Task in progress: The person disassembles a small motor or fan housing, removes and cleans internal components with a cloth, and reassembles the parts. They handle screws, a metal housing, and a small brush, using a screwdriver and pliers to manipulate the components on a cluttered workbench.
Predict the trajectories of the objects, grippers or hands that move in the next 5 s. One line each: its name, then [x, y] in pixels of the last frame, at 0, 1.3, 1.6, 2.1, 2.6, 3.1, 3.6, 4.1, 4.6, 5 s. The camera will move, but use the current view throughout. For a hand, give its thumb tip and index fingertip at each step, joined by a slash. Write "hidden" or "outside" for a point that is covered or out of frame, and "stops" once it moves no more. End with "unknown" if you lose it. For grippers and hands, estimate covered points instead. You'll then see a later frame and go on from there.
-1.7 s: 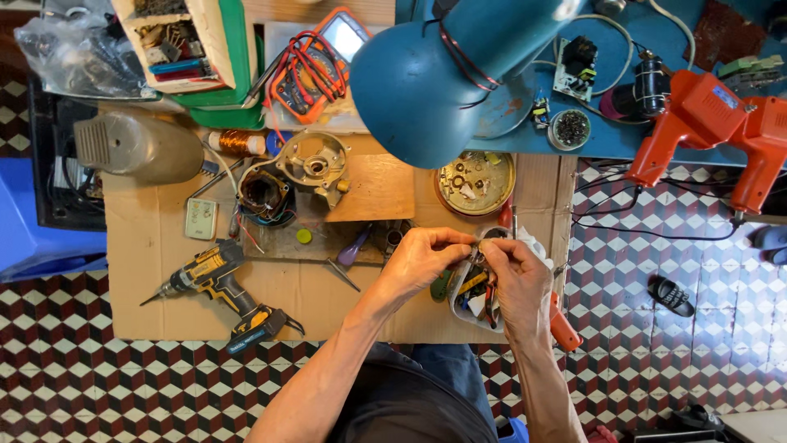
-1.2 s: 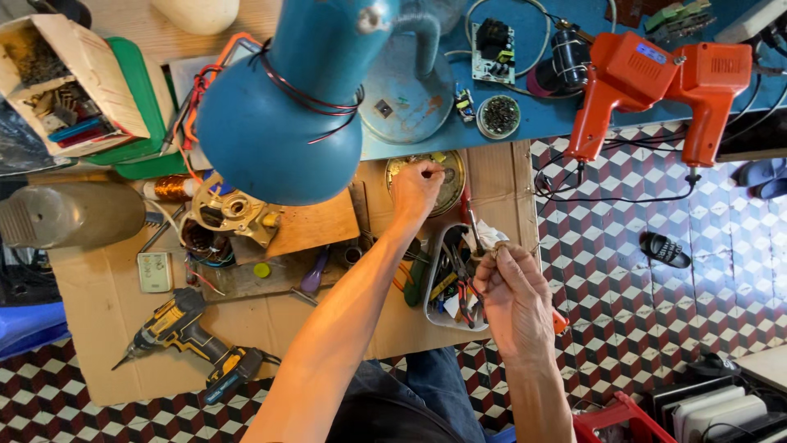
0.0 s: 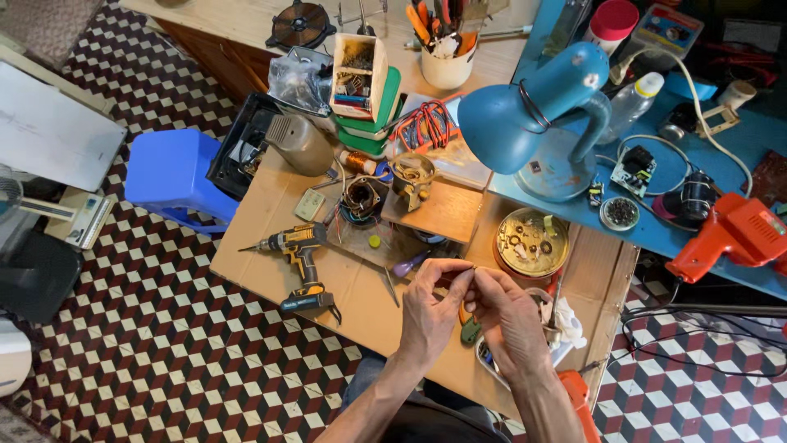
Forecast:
round metal motor housing: [412, 176] [424, 210] [425, 209] [430, 213] [427, 203] [428, 204] [430, 209] [426, 210] [423, 212] [408, 215]
small brass-coloured metal piece: [473, 269] [428, 212] hidden hidden hidden hidden hidden hidden hidden hidden
left hand: [468, 275]/[467, 268] [432, 228]/[419, 179] [431, 231]/[418, 180] [429, 237]/[423, 184] [427, 223]/[425, 170] [426, 226]/[429, 174] [428, 223]/[424, 178] [424, 226]/[420, 179] [403, 182]/[412, 207] [406, 193]/[410, 201]
right hand: [486, 276]/[475, 272] [434, 214]/[436, 212] [427, 211]/[429, 214] [429, 210]/[434, 220] [431, 211]/[428, 194] [437, 218]/[426, 194] [428, 211]/[424, 214] [423, 210]/[422, 209] [425, 215]/[426, 208] [401, 228]/[400, 213]

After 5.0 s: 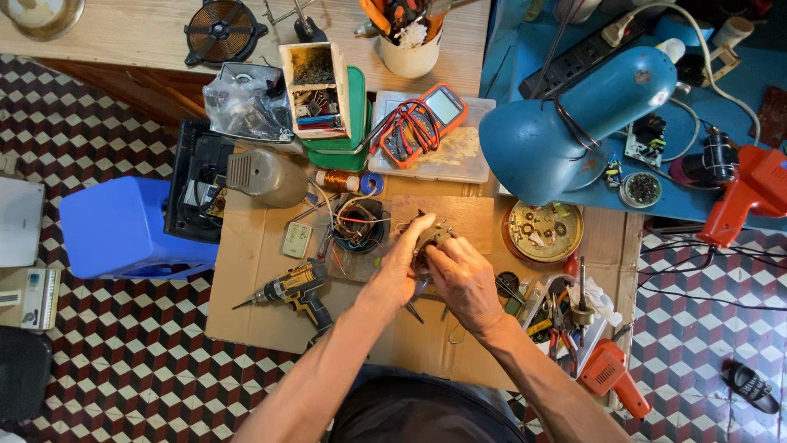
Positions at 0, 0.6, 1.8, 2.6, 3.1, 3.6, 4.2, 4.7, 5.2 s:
round metal motor housing: [432, 241] [438, 228] [432, 230] [431, 226] [462, 216] [443, 207] [442, 206] [452, 210] [450, 217]
small brass-coloured metal piece: hidden hidden hidden hidden hidden [484, 223] [495, 230] [477, 227] [453, 215]
left hand: [426, 218]/[429, 224] [460, 232]/[422, 207] [452, 232]/[448, 219] [416, 211]/[425, 207] [454, 199]/[462, 204] [421, 180]/[442, 187] [415, 187]/[442, 189] [423, 191]/[448, 198] [434, 197]/[448, 203]
right hand: [431, 261]/[428, 246] [466, 254]/[450, 244] [453, 248]/[442, 248] [440, 241]/[445, 228] [465, 227]/[455, 227] [495, 231]/[488, 229] [509, 237]/[504, 231] [492, 223]/[486, 221] [458, 215]/[455, 215]

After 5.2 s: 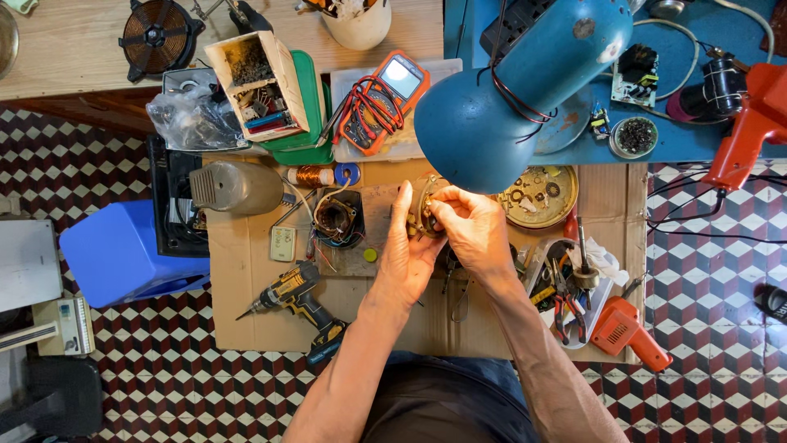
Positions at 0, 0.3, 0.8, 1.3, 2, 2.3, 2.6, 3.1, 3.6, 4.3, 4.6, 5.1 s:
round metal motor housing: [427, 207] [425, 208] [425, 207] [424, 208] [423, 209] [425, 210] [426, 211] [424, 211] [422, 208] [411, 210] [408, 207] [394, 217]
left hand: [401, 190]/[425, 190] [401, 188]/[425, 187] [400, 188]/[423, 188] [403, 191]/[419, 188] [401, 191]/[416, 187] [401, 193]/[417, 191] [402, 191]/[421, 193] [400, 193]/[421, 193] [402, 195]/[415, 191] [420, 224]/[391, 186] [392, 222]/[408, 199] [366, 191]/[391, 190]
right hand: [433, 204]/[432, 203] [438, 207]/[437, 197] [429, 217]/[435, 199] [433, 219]/[434, 204] [438, 215]/[430, 202] [435, 220]/[431, 206] [434, 218]/[431, 207] [430, 221]/[427, 208] [429, 218]/[425, 206] [438, 215]/[427, 213] [430, 218]/[422, 209] [403, 229]/[395, 211]

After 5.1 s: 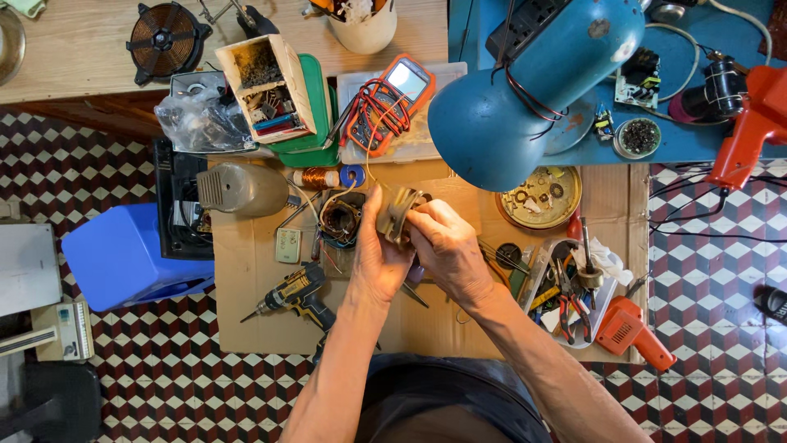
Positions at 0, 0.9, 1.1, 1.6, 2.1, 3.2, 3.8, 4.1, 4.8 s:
round metal motor housing: [400, 217] [404, 208] [406, 210] [398, 209] [414, 198] [409, 191] [397, 208] [403, 208] [390, 205]
left hand: [371, 191]/[395, 190] [396, 201]/[381, 179] [376, 198]/[401, 189] [393, 195]/[398, 195] [429, 218]/[396, 164] [440, 219]/[383, 158] [392, 193]/[400, 190] [393, 201]/[399, 200] [357, 192]/[391, 181]
right hand: [408, 228]/[401, 211] [421, 221]/[410, 218] [415, 227]/[413, 216] [404, 225]/[402, 214] [437, 213]/[426, 208] [436, 204]/[420, 195] [417, 217]/[415, 214] [425, 216]/[418, 213] [504, 221]/[499, 214]

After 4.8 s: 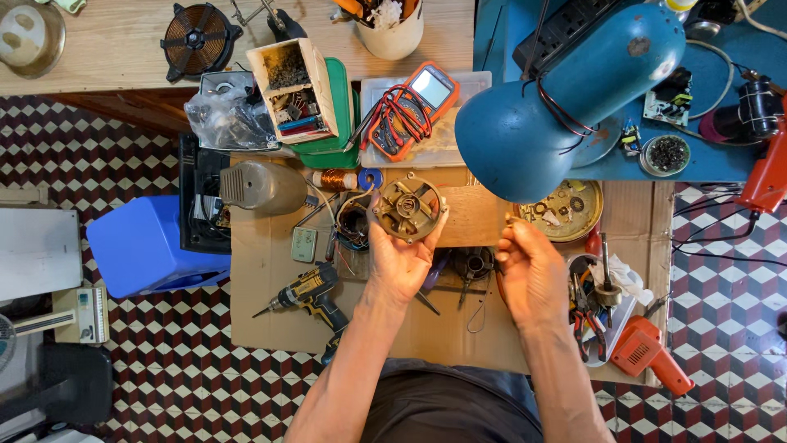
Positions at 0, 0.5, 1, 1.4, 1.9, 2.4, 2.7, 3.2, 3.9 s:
round metal motor housing: [407, 209] [411, 196] [402, 199] [402, 201] [402, 204] [403, 206] [417, 211] [422, 219] [429, 221]
small brass-coloured metal piece: [509, 220] [553, 219] hidden hidden hidden hidden hidden hidden hidden
small white plastic piece: [551, 218] [551, 218] [551, 218] [551, 218] [555, 217] [560, 216] [535, 225] [427, 217] hidden
left hand: [376, 195]/[409, 185] [374, 185]/[400, 177] [370, 186]/[395, 183] [370, 189]/[397, 184] [369, 193]/[396, 189] [370, 195]/[400, 192] [380, 201]/[413, 198] [389, 208]/[421, 207] [406, 203]/[424, 205]
right hand: [521, 230]/[516, 223] [564, 219]/[565, 214] [568, 214]/[566, 210] [580, 221]/[579, 210] [543, 213]/[547, 211] [571, 216]/[567, 214] [552, 227]/[546, 219] [437, 222]/[439, 207] [449, 242]/[432, 218]

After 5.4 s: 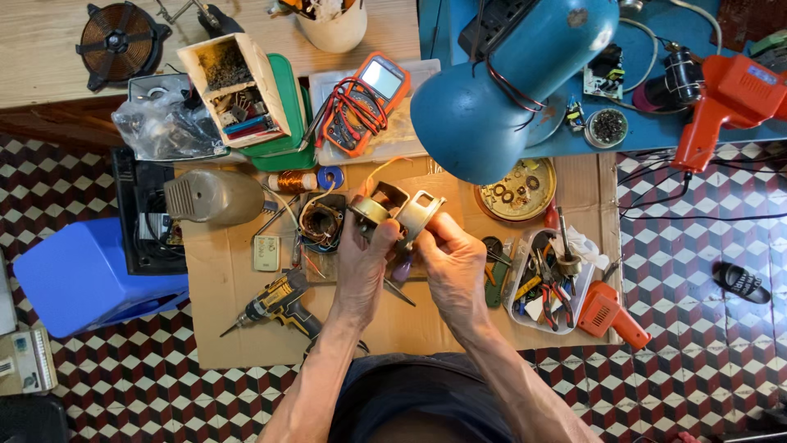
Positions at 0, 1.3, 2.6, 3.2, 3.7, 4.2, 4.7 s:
round metal motor housing: [398, 213] [448, 210] [386, 220] [387, 213] [389, 202] [390, 188] [391, 188]
small white plastic piece: hidden hidden hidden hidden [412, 201] [436, 183] [438, 180]
left hand: [386, 231]/[370, 188] [423, 234]/[417, 175] [350, 209]/[392, 210] [395, 201]/[388, 195] [351, 182]/[390, 182] [349, 177]/[389, 167] [352, 178]/[391, 168]
right hand: [415, 232]/[407, 224] [468, 228]/[461, 218] [401, 238]/[395, 227] [409, 231]/[403, 224] [428, 205]/[419, 199] [455, 187]/[442, 179] [453, 186]/[450, 184]

